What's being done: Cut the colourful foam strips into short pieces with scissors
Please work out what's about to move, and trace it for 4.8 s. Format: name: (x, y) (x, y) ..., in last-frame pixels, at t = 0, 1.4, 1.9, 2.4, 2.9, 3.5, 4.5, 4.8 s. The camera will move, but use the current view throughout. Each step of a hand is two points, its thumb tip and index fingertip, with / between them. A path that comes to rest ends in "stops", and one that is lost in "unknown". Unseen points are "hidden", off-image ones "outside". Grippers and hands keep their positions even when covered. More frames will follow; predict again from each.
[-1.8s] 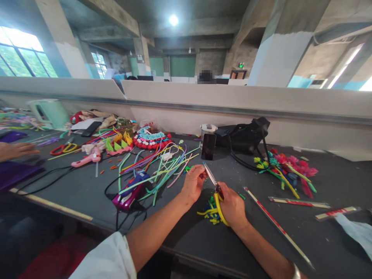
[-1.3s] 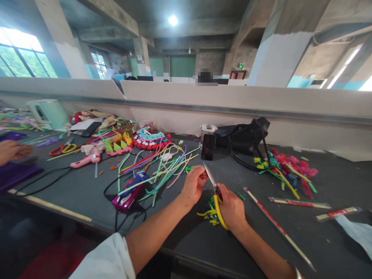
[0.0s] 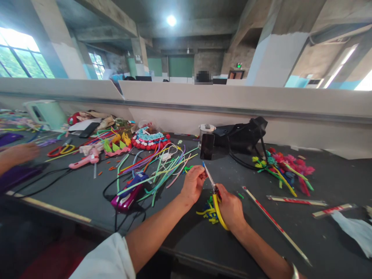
yellow-handled scissors: (214, 190) (229, 186) (226, 186) (215, 188) stops
short blue fuzzy strip piece: (203, 165) (218, 187) (211, 174) (203, 166) (203, 166) (203, 167) (203, 166) (205, 169)
left hand: (204, 169)/(203, 171) (217, 186)/(217, 190) (211, 178)/(210, 178) (204, 170)/(203, 172) stops
right hand: (220, 196)/(214, 190) (223, 185)/(223, 178) (221, 185)/(222, 180) (218, 191)/(216, 185) (217, 192)/(215, 186) (218, 192)/(215, 186) stops

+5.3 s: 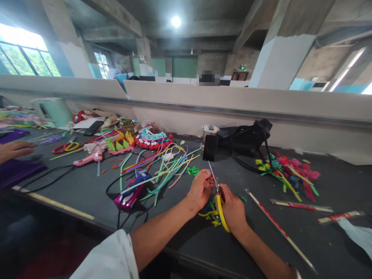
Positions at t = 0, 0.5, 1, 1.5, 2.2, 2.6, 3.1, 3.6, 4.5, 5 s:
yellow-handled scissors: (217, 191) (219, 190) (219, 189) (225, 188) (237, 181) (237, 182) (233, 183) (232, 183) (230, 186) (234, 184)
short green fuzzy strip piece: hidden hidden hidden hidden hidden hidden (216, 197) (217, 186) (221, 186) (223, 184)
left hand: (210, 174)/(209, 175) (214, 176)/(213, 177) (214, 177)/(213, 177) (213, 176)/(211, 178) (204, 177)/(206, 178) (215, 199)/(213, 197) (214, 200)/(211, 198) (218, 186)/(218, 188) (222, 184)/(221, 186) (224, 188)/(222, 185)
right hand: (220, 195)/(217, 189) (219, 194)/(218, 187) (220, 194)/(218, 187) (222, 191)/(220, 187) (231, 183)/(230, 180) (232, 183)/(230, 180) (229, 185)/(228, 180) (228, 184)/(227, 179) (223, 188)/(224, 179) (225, 186)/(229, 177)

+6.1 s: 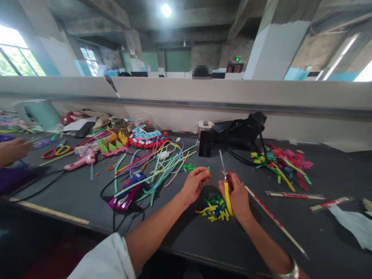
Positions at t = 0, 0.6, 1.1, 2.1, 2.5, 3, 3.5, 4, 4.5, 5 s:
yellow-handled scissors: (226, 180) (215, 185) stops
short green fuzzy strip piece: (208, 169) (204, 167) (204, 166) (201, 165) stops
left hand: (210, 173)/(208, 172) (206, 169)/(204, 169) (205, 169)/(206, 170) (202, 167)/(202, 169) stops
right hand: (221, 182)/(223, 174) (217, 189)/(215, 180) (218, 190)/(215, 182) stops

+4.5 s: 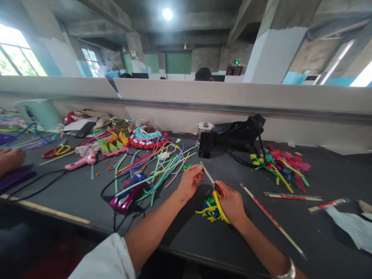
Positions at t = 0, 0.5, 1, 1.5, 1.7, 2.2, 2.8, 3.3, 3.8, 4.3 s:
yellow-handled scissors: (214, 187) (214, 187) (214, 187) (226, 181) (228, 180) (229, 180) (226, 182) (214, 186) stops
short green fuzzy strip piece: (201, 164) (200, 164) (201, 163) (213, 177) (215, 182) (216, 183) (215, 185) (200, 163) stops
left hand: (202, 167)/(202, 170) (201, 167)/(202, 171) (202, 167)/(202, 170) (214, 180)/(212, 181) (216, 186)/(215, 188) (215, 184)/(215, 187) (215, 187)/(216, 189) (201, 167)/(200, 168) stops
right hand: (217, 192)/(213, 187) (216, 192)/(213, 184) (218, 192)/(214, 187) (219, 183)/(220, 179) (219, 182)/(222, 177) (221, 182)/(223, 176) (219, 183)/(221, 175) (214, 188)/(213, 182) stops

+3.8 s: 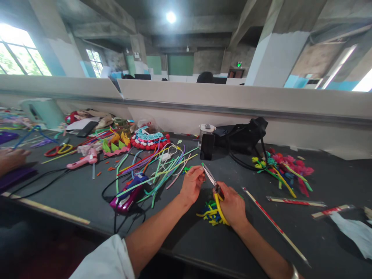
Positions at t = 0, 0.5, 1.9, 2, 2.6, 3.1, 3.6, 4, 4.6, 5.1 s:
yellow-handled scissors: (216, 188) (216, 189) (215, 189) (215, 189) (216, 190) (215, 190) (216, 190) (226, 186) (229, 184) (231, 185)
short green fuzzy strip piece: (203, 165) (203, 165) (202, 166) (202, 166) (202, 166) (202, 167) (202, 167) (210, 175) (218, 186) (218, 187)
left hand: (203, 169)/(203, 169) (204, 169)/(203, 170) (203, 170)/(202, 172) (204, 170)/(203, 172) (203, 170)/(202, 172) (203, 169)/(201, 171) (203, 170)/(202, 172) (209, 179)/(209, 181) (217, 192)/(218, 194) (216, 188)/(217, 190)
right hand: (217, 191)/(216, 185) (218, 192)/(215, 187) (220, 193)/(216, 186) (220, 193)/(216, 186) (219, 194)/(215, 189) (219, 194)/(216, 187) (218, 194)/(215, 190) (220, 186)/(221, 183) (222, 186)/(223, 179) (223, 186)/(223, 179)

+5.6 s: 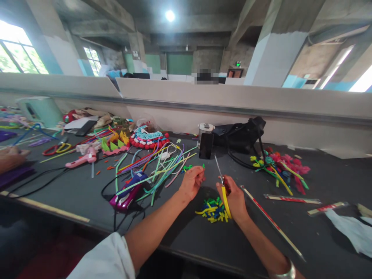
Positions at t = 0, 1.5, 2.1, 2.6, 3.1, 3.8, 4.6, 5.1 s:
yellow-handled scissors: (223, 184) (215, 188) (214, 188) (214, 189) (214, 189) (222, 185) (227, 183) (224, 184)
short green fuzzy strip piece: (203, 166) (202, 164) (202, 164) (202, 165) (201, 165) (211, 173) (216, 183) (208, 170)
left hand: (204, 170)/(202, 173) (203, 167)/(202, 173) (202, 167)/(200, 173) (203, 168)/(200, 174) (202, 168)/(200, 173) (211, 176)/(210, 179) (215, 184)/(216, 187) (209, 173)/(208, 174)
right hand: (219, 184)/(219, 179) (216, 190)/(214, 186) (216, 191)/(214, 187) (217, 191)/(213, 188) (216, 191)/(213, 187) (217, 185)/(217, 182) stops

